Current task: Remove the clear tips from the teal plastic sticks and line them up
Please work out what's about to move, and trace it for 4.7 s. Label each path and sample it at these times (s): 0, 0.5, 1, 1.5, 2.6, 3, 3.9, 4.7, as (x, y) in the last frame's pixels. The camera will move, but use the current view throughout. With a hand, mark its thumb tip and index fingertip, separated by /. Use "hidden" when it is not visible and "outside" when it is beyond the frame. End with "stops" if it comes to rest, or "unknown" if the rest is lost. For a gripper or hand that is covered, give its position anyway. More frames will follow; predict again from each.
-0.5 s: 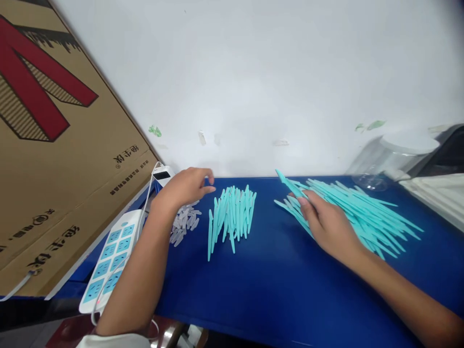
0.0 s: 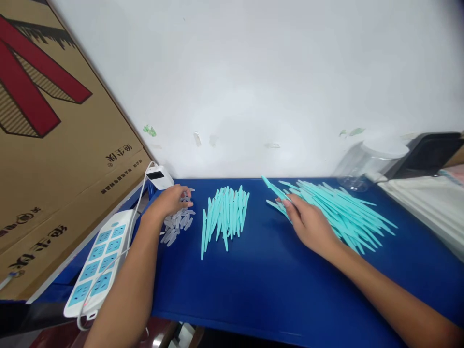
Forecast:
small bunch of teal plastic sticks: (278, 191) (275, 197) (272, 204) (271, 205) (272, 205) (270, 208) (270, 217) (268, 221)
clear plastic tip: hidden hidden hidden hidden hidden (196, 211) (228, 203) (239, 216)
left hand: (193, 206)/(190, 202) (197, 199)/(190, 199) (197, 179)/(197, 184) (209, 204)/(204, 202) (198, 190)/(183, 199) (198, 216)/(191, 216) (230, 205)/(228, 209) (237, 219)/(232, 222)
right hand: (284, 204)/(286, 214) (282, 207)/(288, 219) (277, 212)/(273, 221) (276, 212)/(280, 229) (277, 212)/(276, 224) (275, 215)/(280, 229) (271, 221)/(281, 234) (271, 223)/(283, 241)

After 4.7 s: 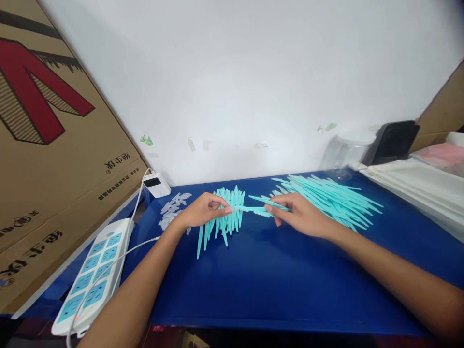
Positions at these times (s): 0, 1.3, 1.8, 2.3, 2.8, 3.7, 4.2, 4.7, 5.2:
small bunch of teal plastic sticks: (262, 207) (268, 193) (267, 195) (262, 204) (259, 212) (269, 197) (267, 198) (265, 208) (264, 210)
clear plastic tip: hidden hidden (230, 204) (241, 210) (246, 215) hidden hidden hidden hidden
clear plastic tip: hidden hidden hidden hidden hidden hidden (232, 192) (238, 195) (243, 199)
left hand: (233, 210)/(229, 216) (230, 195)/(239, 194) (244, 206)/(241, 212) (256, 214)/(248, 217) (261, 219)/(257, 221) (232, 196)/(241, 193) (235, 193)/(237, 186) (237, 195)/(238, 192) (239, 199)/(238, 198)
right hand: (265, 208)/(279, 225) (272, 192)/(280, 212) (269, 196)/(275, 211) (263, 209)/(263, 214) (258, 214)/(252, 214) (268, 196)/(274, 212) (267, 198)/(275, 213) (262, 206)/(271, 223) (262, 209)/(272, 226)

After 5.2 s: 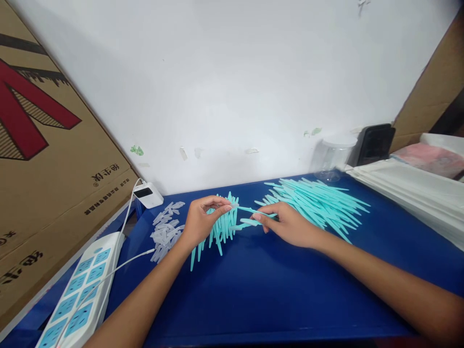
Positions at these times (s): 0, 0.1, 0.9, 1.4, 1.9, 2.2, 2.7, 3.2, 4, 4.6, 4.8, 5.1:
small bunch of teal plastic sticks: (257, 217) (257, 217) (253, 221) (249, 228) (252, 248) (254, 242) (250, 241) (291, 192) hidden hidden hidden hidden
large bunch of teal plastic sticks: hidden hidden hidden hidden hidden hidden hidden hidden (226, 214) (238, 204) (244, 199) (264, 202)
clear plastic tip: (235, 206) (235, 206) (242, 211) (238, 218) hidden hidden hidden hidden hidden hidden hidden hidden
left hand: (231, 206)/(230, 205) (231, 207)/(230, 206) (237, 210)/(236, 207) (230, 209)/(242, 202) (250, 224)/(258, 233) (254, 231)/(266, 224) (259, 236)/(267, 214) (197, 196)/(190, 203) (177, 201)/(172, 205) (190, 198)/(184, 204) (188, 198)/(182, 204) (186, 207)/(180, 212)
right hand: (254, 215)/(265, 232) (254, 215)/(266, 232) (250, 219)/(266, 236) (246, 225)/(264, 240) (243, 263)/(249, 261) (249, 246)/(243, 250) (251, 242)/(244, 243) (284, 194)/(286, 190) (223, 216)/(229, 212) (230, 210)/(234, 209) (239, 203)/(245, 209) (259, 209)/(272, 215)

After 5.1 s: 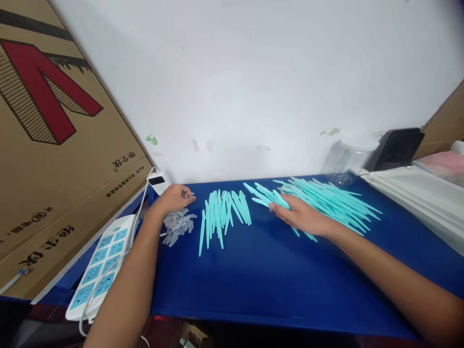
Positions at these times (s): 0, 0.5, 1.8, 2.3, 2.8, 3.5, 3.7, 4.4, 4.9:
clear plastic tip: (191, 196) (195, 215) (234, 203) (240, 205) (242, 204) (243, 200) (243, 201) (242, 204) (241, 212)
clear plastic tip: hidden hidden hidden hidden hidden hidden hidden (216, 187) (241, 200)
left hand: (195, 197)/(190, 202) (198, 217)/(192, 216) (232, 203)/(232, 200) (237, 203)/(234, 203) (220, 199)/(216, 200) (202, 222)/(193, 220) (206, 217)/(198, 213) (219, 190)/(218, 189) (239, 203)/(237, 199)
right hand: (268, 206)/(280, 213) (266, 209)/(279, 220) (267, 218)/(283, 230) (265, 213)/(276, 218) (268, 204)/(280, 210) (270, 200)/(280, 208) (270, 200)/(281, 208) (268, 203)/(279, 209) (265, 209)/(276, 217)

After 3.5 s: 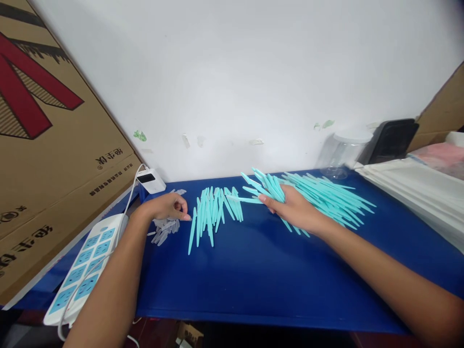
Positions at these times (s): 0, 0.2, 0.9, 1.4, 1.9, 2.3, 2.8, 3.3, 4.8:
large bunch of teal plastic sticks: (271, 190) (272, 191) (270, 192) (265, 197) (262, 201) (261, 203) (260, 203) (265, 195) (261, 205)
clear plastic tip: (233, 197) (233, 198) (231, 201) (229, 209) (227, 218) (226, 221) (224, 223) (229, 209) (229, 228)
clear plastic tip: hidden hidden (206, 184) (231, 197) (234, 203) (237, 208) (242, 210) hidden hidden
clear plastic tip: hidden hidden hidden hidden hidden hidden hidden (179, 205) (221, 198)
left hand: (191, 221)/(183, 219) (195, 215)/(188, 212) (208, 188)/(208, 186) (228, 200)/(227, 196) (230, 203)/(230, 200) (233, 210)/(233, 206) (240, 210)/(237, 212) (183, 207)/(176, 206) (222, 198)/(220, 196)
right hand: (260, 197)/(271, 205) (259, 196)/(271, 204) (258, 200)/(270, 206) (254, 206)/(266, 214) (252, 210)/(264, 220) (250, 215)/(263, 221) (248, 216)/(260, 218) (254, 205)/(266, 209) (251, 218)/(264, 224)

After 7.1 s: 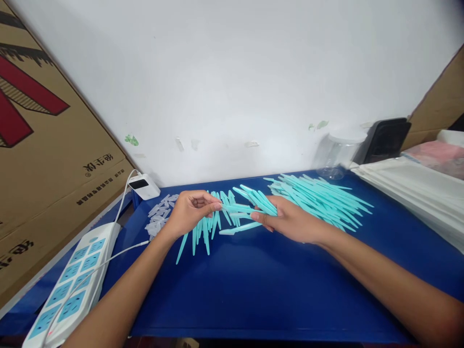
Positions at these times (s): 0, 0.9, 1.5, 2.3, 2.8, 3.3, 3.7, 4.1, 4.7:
large bunch of teal plastic sticks: (260, 206) (259, 211) (255, 215) (255, 215) (256, 215) (252, 220) (252, 221) (258, 208) (257, 208)
clear plastic tip: (227, 232) (225, 243) (225, 250) (227, 253) (228, 251) (223, 260) (224, 258) (223, 239) (223, 242)
clear plastic tip: (225, 206) (219, 214) hidden hidden hidden hidden hidden hidden hidden
clear plastic tip: hidden (173, 215) (227, 218) (227, 218) (227, 219) (235, 224) (240, 224) hidden hidden
left hand: (222, 205)/(218, 205) (179, 218)/(171, 219) (224, 217)/(223, 215) (226, 219)/(226, 216) (226, 218)/(225, 216) (233, 226)/(231, 225) (238, 228)/(234, 228) (184, 217)/(179, 213) (198, 205)/(195, 205)
right hand: (250, 218)/(264, 224) (249, 226)/(267, 233) (246, 231)/(263, 237) (246, 228)/(265, 235) (247, 230)/(265, 237) (243, 236)/(264, 241) (243, 236)/(262, 240) (247, 222)/(264, 228) (248, 224)/(262, 226)

